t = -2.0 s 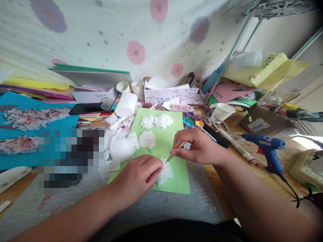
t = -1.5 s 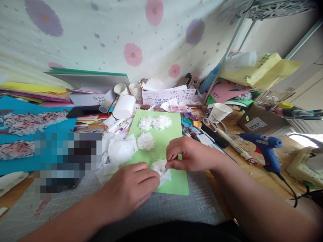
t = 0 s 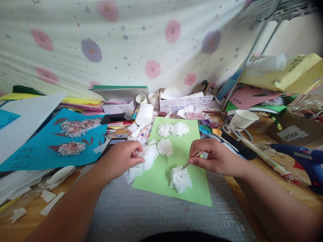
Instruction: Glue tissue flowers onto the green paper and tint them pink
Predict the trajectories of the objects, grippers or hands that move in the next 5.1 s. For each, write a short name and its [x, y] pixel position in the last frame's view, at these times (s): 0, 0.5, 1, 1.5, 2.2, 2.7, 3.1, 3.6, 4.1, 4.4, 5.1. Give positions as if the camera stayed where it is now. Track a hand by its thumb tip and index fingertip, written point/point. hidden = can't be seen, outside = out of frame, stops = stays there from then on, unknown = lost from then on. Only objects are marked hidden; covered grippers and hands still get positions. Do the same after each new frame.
thin wooden glue stick: [192, 159] [192, 160] [192, 160] [201, 155] [189, 163] [192, 161] [195, 160] [190, 163] [193, 166] [192, 165] [194, 167]
single white tissue square: hidden hidden [145, 149] [181, 176] [183, 179] stops
left hand: [144, 159]/[142, 155] [143, 153]/[141, 153] [140, 145]/[139, 150] [180, 168]/[177, 173] [180, 167]/[176, 174] unknown
right hand: [189, 161]/[194, 164] [189, 162]/[194, 164] [189, 162]/[194, 164] [197, 155]/[203, 158] [185, 168]/[190, 169] [179, 169]/[185, 173] [190, 160]/[197, 163] [188, 168]/[193, 170] [190, 173]/[194, 174] [185, 173]/[187, 172] [190, 174]/[194, 175]

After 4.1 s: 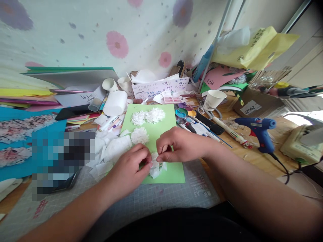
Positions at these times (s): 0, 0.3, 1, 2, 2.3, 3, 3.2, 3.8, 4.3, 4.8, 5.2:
thin wooden glue stick: [163, 152] [162, 151] [164, 152] [165, 151] [165, 152] [161, 151] [161, 151] [160, 155] [162, 151] [163, 151] [166, 143]
left hand: [151, 162]/[149, 165] [153, 167]/[150, 165] [148, 165]/[151, 165] [151, 169]/[153, 175] [150, 169]/[152, 174] [153, 172]/[153, 172] [154, 169]/[153, 171] [151, 171]/[153, 175] [150, 169]/[152, 174] [149, 170]/[151, 176] [100, 145]/[102, 150]
right hand: [159, 160]/[164, 160] [154, 161]/[158, 159] [160, 161]/[165, 160] [160, 161]/[165, 160] [161, 160]/[165, 160] [156, 162]/[160, 160] [156, 162]/[160, 160] [156, 165]/[159, 163] [157, 162]/[162, 160] [160, 158]/[165, 157] [161, 147]/[167, 148]

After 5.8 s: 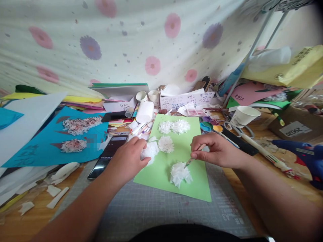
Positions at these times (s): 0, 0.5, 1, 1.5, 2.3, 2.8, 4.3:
thin wooden glue stick: [194, 155] [195, 156] [195, 156] [194, 156] [194, 155] [225, 170] [191, 184]
single white tissue square: hidden hidden hidden hidden [147, 147] [187, 185] [181, 174]
left hand: [146, 155]/[143, 152] [145, 144]/[145, 149] [148, 148]/[150, 147] [149, 146]/[150, 141] [145, 144]/[142, 150] [182, 180]/[179, 187] [168, 177]/[176, 175]
right hand: [191, 156]/[196, 158] [191, 157]/[196, 159] [191, 157]/[195, 159] [192, 157]/[195, 159] [192, 157]/[196, 159] [221, 170]/[225, 174] [195, 191]/[196, 194]

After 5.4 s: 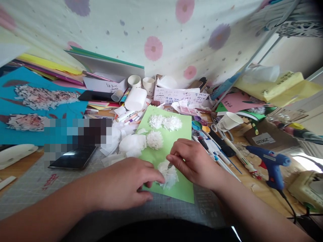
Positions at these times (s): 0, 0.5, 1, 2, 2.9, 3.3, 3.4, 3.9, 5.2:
thin wooden glue stick: [171, 164] [178, 162] [175, 170] [179, 174] [186, 163] [177, 167] [184, 160] [182, 152] [193, 140]
bunch of white tissue squares: [132, 145] [132, 145] [132, 145] [132, 145] [132, 145] [132, 145] [132, 145] [132, 145] [124, 140]
left hand: [148, 197]/[163, 189] [150, 201]/[164, 193] [145, 203]/[158, 191] [149, 194]/[161, 184] [151, 194]/[168, 178] [148, 197]/[168, 182] [149, 196]/[167, 183] [151, 191]/[163, 182] [128, 139]/[134, 138]
right hand: [168, 157]/[174, 165] [175, 155]/[183, 166] [171, 166]/[180, 175] [177, 168]/[185, 177] [183, 160]/[191, 168] [176, 161]/[182, 169] [182, 152]/[187, 161] [179, 147]/[184, 156] [195, 131]/[197, 142]

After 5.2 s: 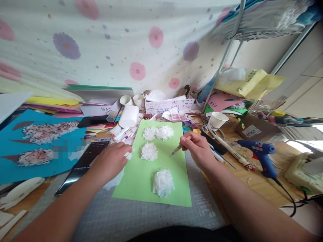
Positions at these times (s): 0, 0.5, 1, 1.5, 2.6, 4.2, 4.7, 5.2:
thin wooden glue stick: [180, 147] [177, 153] [193, 144] [207, 153] stops
green paper sheet with tissue flowers: [158, 158] [158, 158] [158, 158] [158, 158] [170, 154] [152, 168] [151, 171] [151, 171]
white paper cup: [217, 122] [217, 122] [217, 122] [217, 122] [217, 122] [217, 122] [215, 120] [146, 140]
bunch of white tissue squares: [121, 158] [115, 159] [111, 157] [90, 159] [111, 163] [107, 132] [110, 130] [142, 127]
left hand: [125, 156]/[131, 154] [155, 190]/[163, 174] [144, 171]/[151, 166] [124, 153]/[127, 154] [109, 181]/[117, 151] [100, 130]/[102, 131] [106, 129]/[106, 129] [139, 134]/[140, 135]
right hand: [179, 138]/[184, 148] [176, 146]/[182, 154] [185, 136]/[196, 141] [185, 138]/[188, 139] [191, 134]/[186, 124] [174, 152]/[168, 144] [221, 121]/[222, 119] [148, 152]/[153, 148]

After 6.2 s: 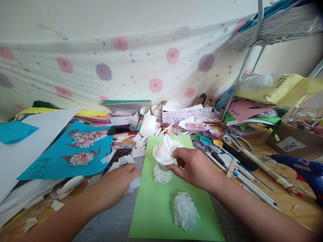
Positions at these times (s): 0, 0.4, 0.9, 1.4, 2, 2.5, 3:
white paper cup: [164, 157] [165, 158] [166, 156] [166, 158] [167, 164] [127, 133] [126, 141]
bunch of white tissue squares: [168, 147] [168, 147] [168, 146] [169, 148] [167, 153] [126, 127] [124, 134]
right hand: [170, 167]/[176, 164] [171, 167]/[177, 164] [172, 167]/[177, 163] [172, 168]/[176, 165] [170, 174]/[176, 172] [172, 164]/[167, 153] [173, 165]/[169, 161]

